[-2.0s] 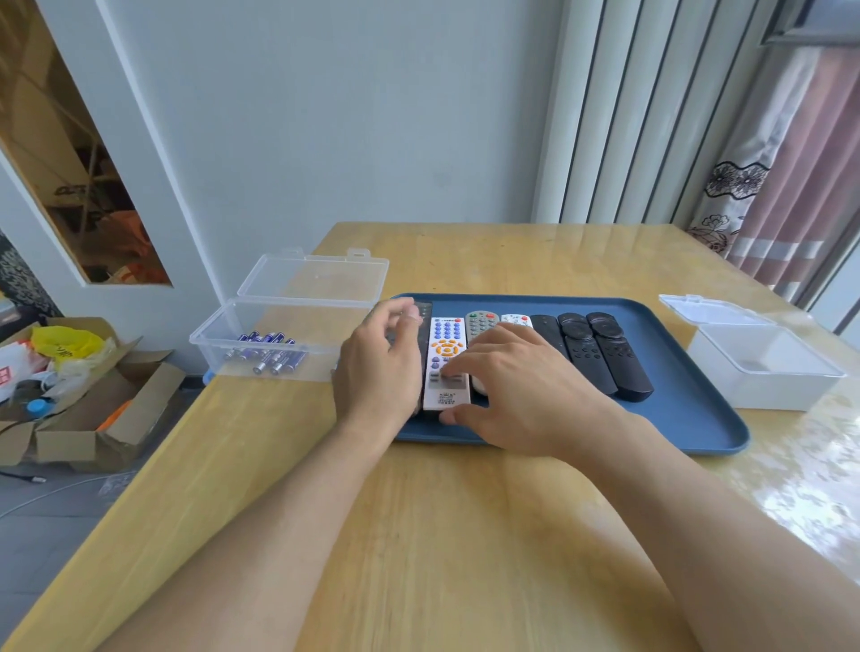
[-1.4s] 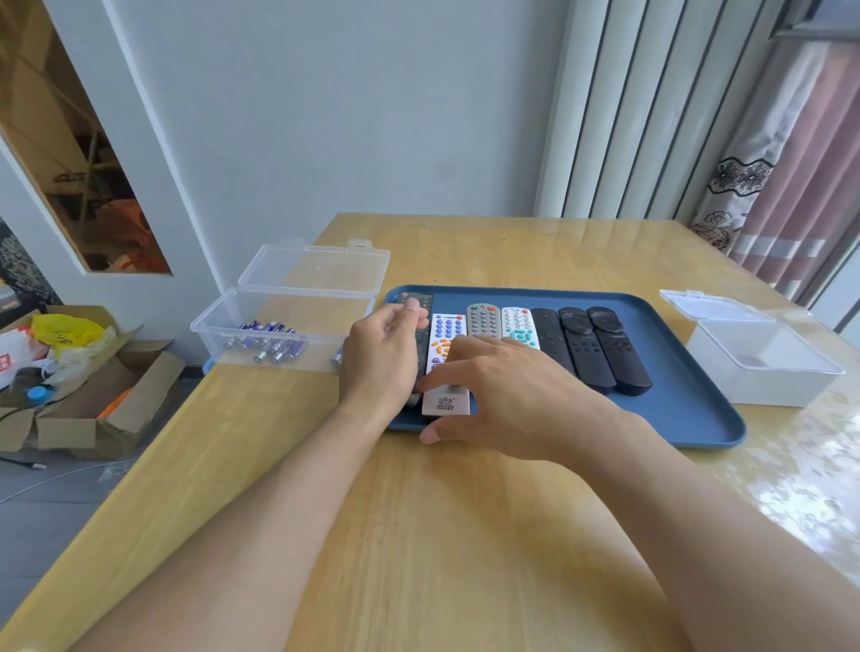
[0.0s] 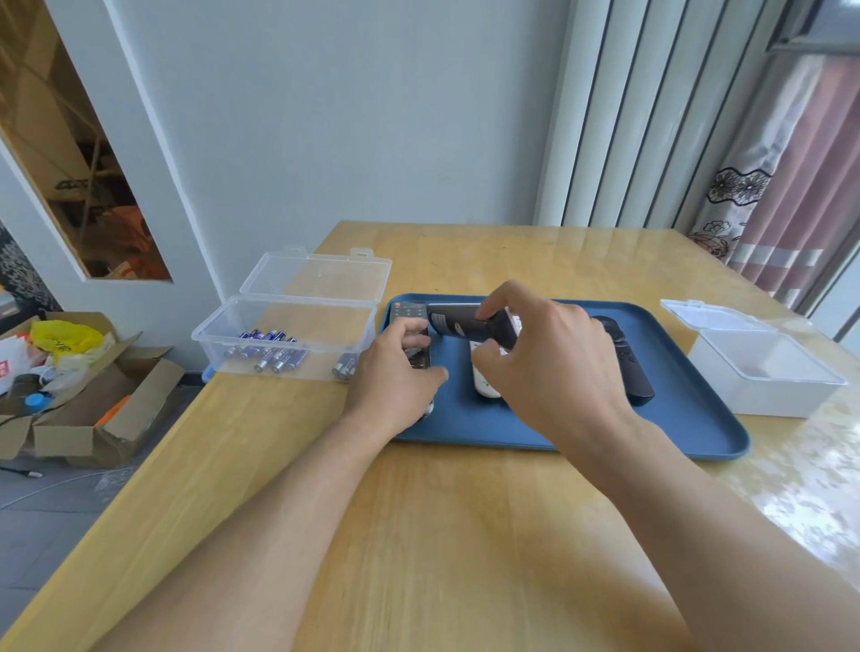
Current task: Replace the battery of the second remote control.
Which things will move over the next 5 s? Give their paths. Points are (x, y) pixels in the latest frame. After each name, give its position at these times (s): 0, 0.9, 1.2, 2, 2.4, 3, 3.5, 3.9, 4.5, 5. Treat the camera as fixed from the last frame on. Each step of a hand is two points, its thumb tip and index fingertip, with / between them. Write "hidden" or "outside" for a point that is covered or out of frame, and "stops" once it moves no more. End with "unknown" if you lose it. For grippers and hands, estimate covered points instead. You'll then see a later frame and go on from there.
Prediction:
white remote with orange buttons and black back: (473, 324) (397, 276) (397, 280) (399, 272) (338, 282) (411, 303) (430, 305) (433, 304) (443, 308) (437, 298)
flat black battery cover: hidden (456, 318) (457, 323) (459, 319) (463, 386) (454, 486) stops
purple AAA battery: hidden hidden hidden hidden (390, 324) (408, 357) (426, 367) (430, 371) (437, 376) (441, 366)
purple AAA battery: hidden hidden hidden hidden (398, 317) (420, 357) (437, 373) (441, 373) (445, 376) (431, 367)
left hand: (440, 365)/(430, 322) (441, 297)/(420, 293) (442, 309)/(420, 285) (429, 292)/(422, 287) (346, 273)/(355, 283) (392, 285)/(432, 295) (415, 291)/(459, 300) (419, 292)/(460, 302) (429, 296)/(464, 311) (427, 293)/(453, 305)
right hand: (494, 341)/(486, 319) (473, 299)/(477, 295) (467, 314)/(464, 315) (468, 318)/(477, 318) (470, 372)/(490, 376) (449, 423)/(485, 424) (440, 356)/(427, 340) (439, 352)/(431, 343) (448, 340)/(449, 350) (446, 342)/(451, 349)

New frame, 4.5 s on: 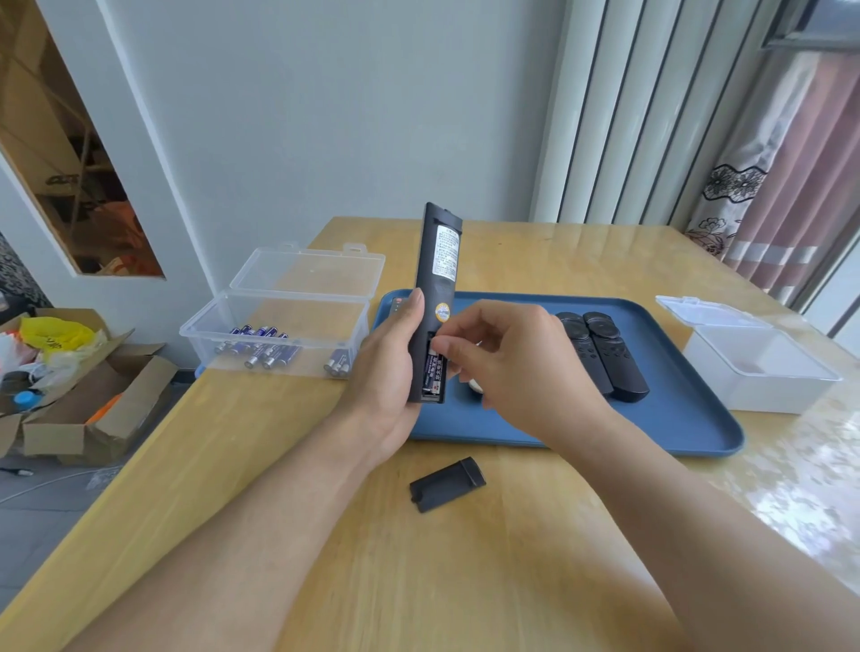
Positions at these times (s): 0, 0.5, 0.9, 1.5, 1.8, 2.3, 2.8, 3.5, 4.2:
white remote with orange buttons and black back: (435, 302) (430, 293) (411, 291) (428, 301) (429, 304) (421, 312) (428, 311) (603, 302) (553, 295)
purple AAA battery: (430, 372) (434, 362) (494, 353) hidden hidden hidden hidden hidden hidden
purple AAA battery: (438, 372) (423, 363) (411, 355) (424, 355) (425, 357) (419, 357) (482, 320) hidden hidden
left hand: (422, 291)/(457, 306) (420, 288)/(446, 300) (405, 276)/(430, 292) (418, 284)/(452, 309) (420, 289)/(454, 314) (416, 293)/(453, 312) (413, 289)/(453, 296) (571, 284)/(596, 306) (517, 283)/(569, 300)
right hand: (440, 335)/(442, 345) (439, 337)/(443, 345) (467, 332)/(465, 327) (422, 379)/(404, 377) (427, 384)/(409, 384) (427, 384)/(404, 381) (480, 282)/(468, 302) (762, 334)/(740, 327) (732, 364)/(729, 369)

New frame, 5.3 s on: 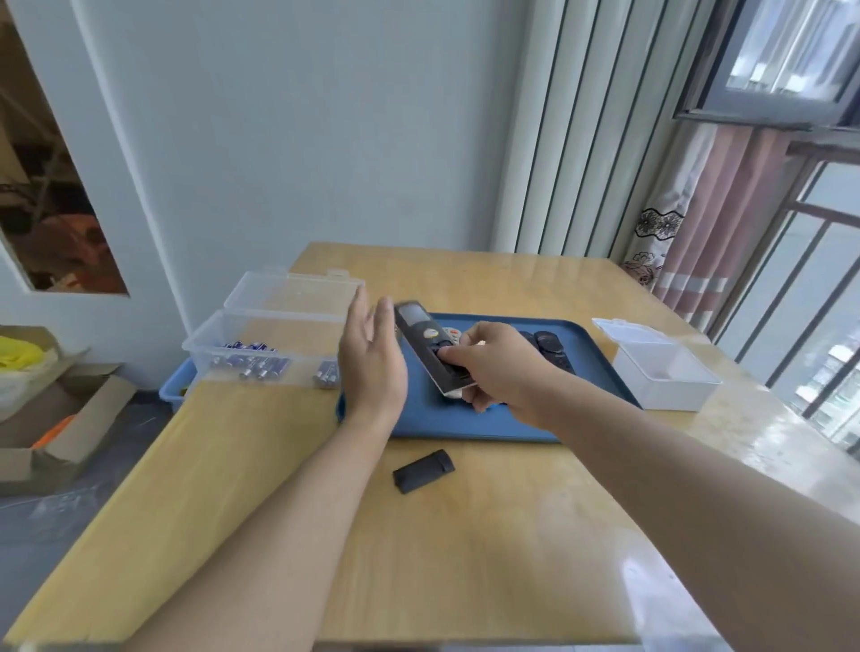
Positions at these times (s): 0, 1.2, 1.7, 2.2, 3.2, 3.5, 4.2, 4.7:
white remote with orange buttons and black back: (433, 347) (409, 398) (409, 398) (409, 398) (409, 398) (423, 378) (423, 285) (432, 316)
purple AAA battery: hidden hidden hidden hidden (421, 308) (491, 325) (487, 322) (464, 334)
purple AAA battery: hidden hidden hidden hidden (431, 335) (478, 343) (525, 351) (528, 329)
left hand: (384, 297)/(361, 281) (262, 361)/(264, 318) (260, 366)/(257, 316) (265, 350)/(253, 307) (352, 346)/(339, 321) (457, 391)/(404, 352) (425, 331)/(411, 304) (466, 358)/(446, 322)
right hand: (446, 350)/(462, 356) (330, 311)/(318, 317) (341, 338)/(332, 354) (334, 335)/(319, 355) (421, 319)/(408, 315) (483, 324)/(479, 328) (495, 310)/(493, 323) (476, 324)/(473, 320)

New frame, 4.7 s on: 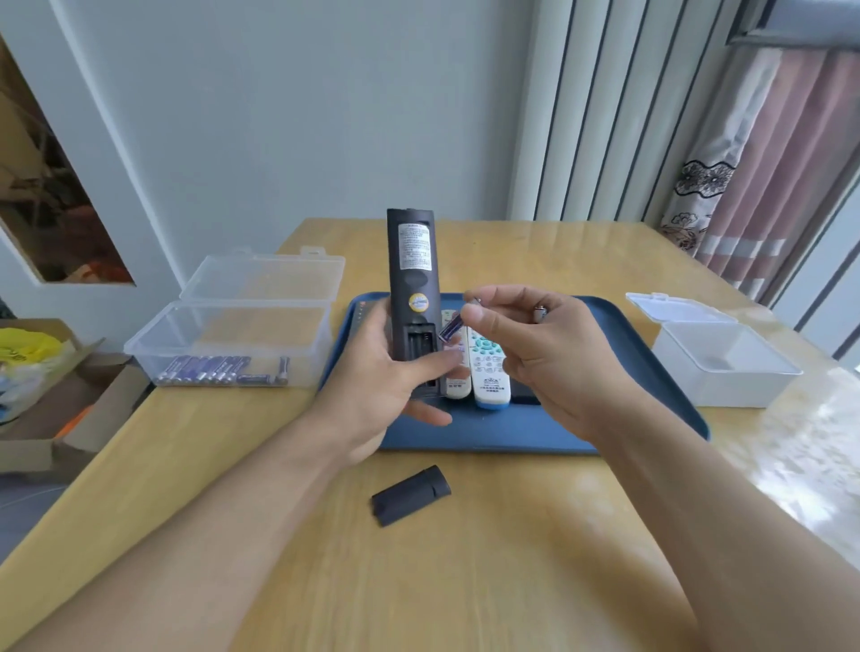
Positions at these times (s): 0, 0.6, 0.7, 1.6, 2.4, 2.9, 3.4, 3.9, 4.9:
white remote with orange buttons and black back: (415, 301) (434, 315) (428, 313) (393, 309) (378, 309) (383, 310) (371, 309) (363, 306) (390, 308)
purple AAA battery: (456, 323) (440, 363) (437, 362) (416, 362) (406, 356) (417, 355) (425, 349) (424, 347) (429, 361)
purple AAA battery: (540, 315) (514, 336) (511, 340) (506, 328) (465, 318) (456, 323) (444, 334) (426, 336) (438, 355)
left hand: (461, 352)/(437, 307) (422, 321)/(464, 323) (422, 322)/(461, 323) (412, 334)/(424, 307) (397, 332)/(406, 313) (410, 327)/(417, 311) (413, 327)/(407, 310) (420, 333)/(403, 304) (425, 338)/(424, 310)
right hand: (470, 310)/(468, 304) (442, 347)/(438, 326) (438, 352)/(433, 327) (490, 327)/(476, 304) (467, 337)/(460, 324) (463, 324)/(463, 319) (453, 342)/(455, 336) (451, 348)/(443, 330) (435, 382)/(475, 357)

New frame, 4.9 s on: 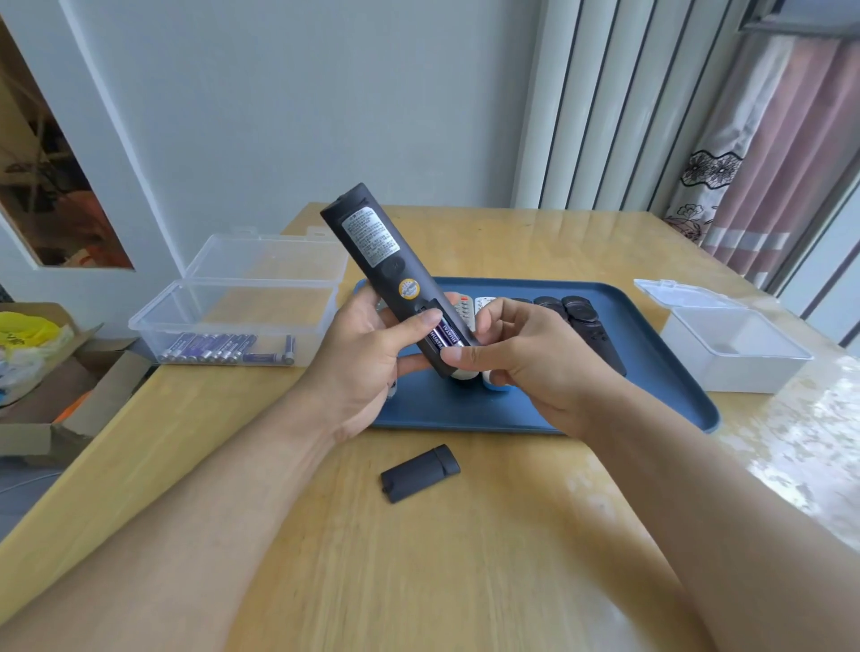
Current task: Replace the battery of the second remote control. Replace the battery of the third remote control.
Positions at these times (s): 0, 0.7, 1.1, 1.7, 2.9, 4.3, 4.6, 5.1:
white remote with orange buttons and black back: (402, 282) (349, 276) (344, 272) (366, 267) (423, 258) (392, 331) stops
flat black battery cover: (419, 473) (421, 477) (447, 310) (431, 320) (491, 276) hidden hidden hidden
purple AAA battery: (439, 339) (404, 317) (404, 303) hidden hidden hidden hidden hidden
purple AAA battery: (449, 332) (412, 310) (411, 296) hidden hidden hidden hidden hidden
rounded gray remote with black back: (464, 323) (464, 323) (464, 323) (464, 323) (464, 323) (464, 323) (436, 349) (440, 325)
left hand: (436, 316)/(435, 287) (389, 278)/(392, 269) (388, 271)/(404, 272) (422, 304)/(414, 271) (360, 295)/(331, 239) (388, 334)/(422, 311) (402, 340)/(418, 325) (404, 349)/(421, 331)
right hand: (446, 360)/(486, 335) (425, 496)/(425, 447) (445, 324)/(453, 309) (445, 316)/(458, 311) (481, 285)/(495, 281) (431, 382)/(434, 318) (423, 395)/(426, 355) (449, 322)/(433, 319)

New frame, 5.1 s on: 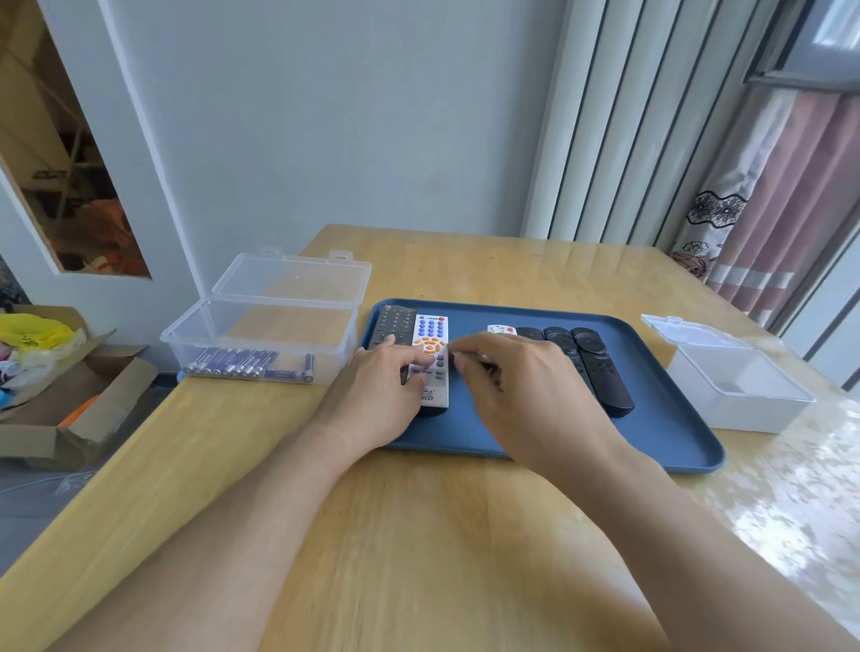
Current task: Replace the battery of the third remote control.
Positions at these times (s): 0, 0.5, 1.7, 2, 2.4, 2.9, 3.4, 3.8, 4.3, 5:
rounded gray remote with black back: (473, 360) (446, 271) (460, 313) (451, 310) (416, 303) (454, 320) (455, 312) (474, 317) (451, 311) (456, 318)
black battery cover with label: hidden (477, 306) (441, 355) (449, 364) (446, 505) (441, 483) stops
purple AAA battery: hidden hidden hidden (433, 342) (410, 330) (440, 351) (447, 346) (457, 363) (504, 357) hidden
purple AAA battery: hidden hidden hidden (442, 345) (422, 330) (451, 351) (456, 346) (452, 344) stops
left hand: (419, 372)/(436, 356) (446, 310)/(450, 307) (443, 321)/(463, 305) (434, 312)/(459, 300) (404, 304)/(431, 297) (435, 322)/(466, 306) (444, 320)/(466, 296) (456, 330)/(483, 300) (432, 312)/(457, 311) (436, 313)/(466, 315)
right hand: (467, 351)/(451, 347) (488, 308)/(505, 302) (460, 336)/(462, 323) (461, 345)/(480, 332) (451, 497)/(479, 470) (451, 359)/(449, 330) (449, 352)/(448, 326) (465, 340)/(471, 341) (491, 344)/(476, 319) (447, 364)/(436, 351)

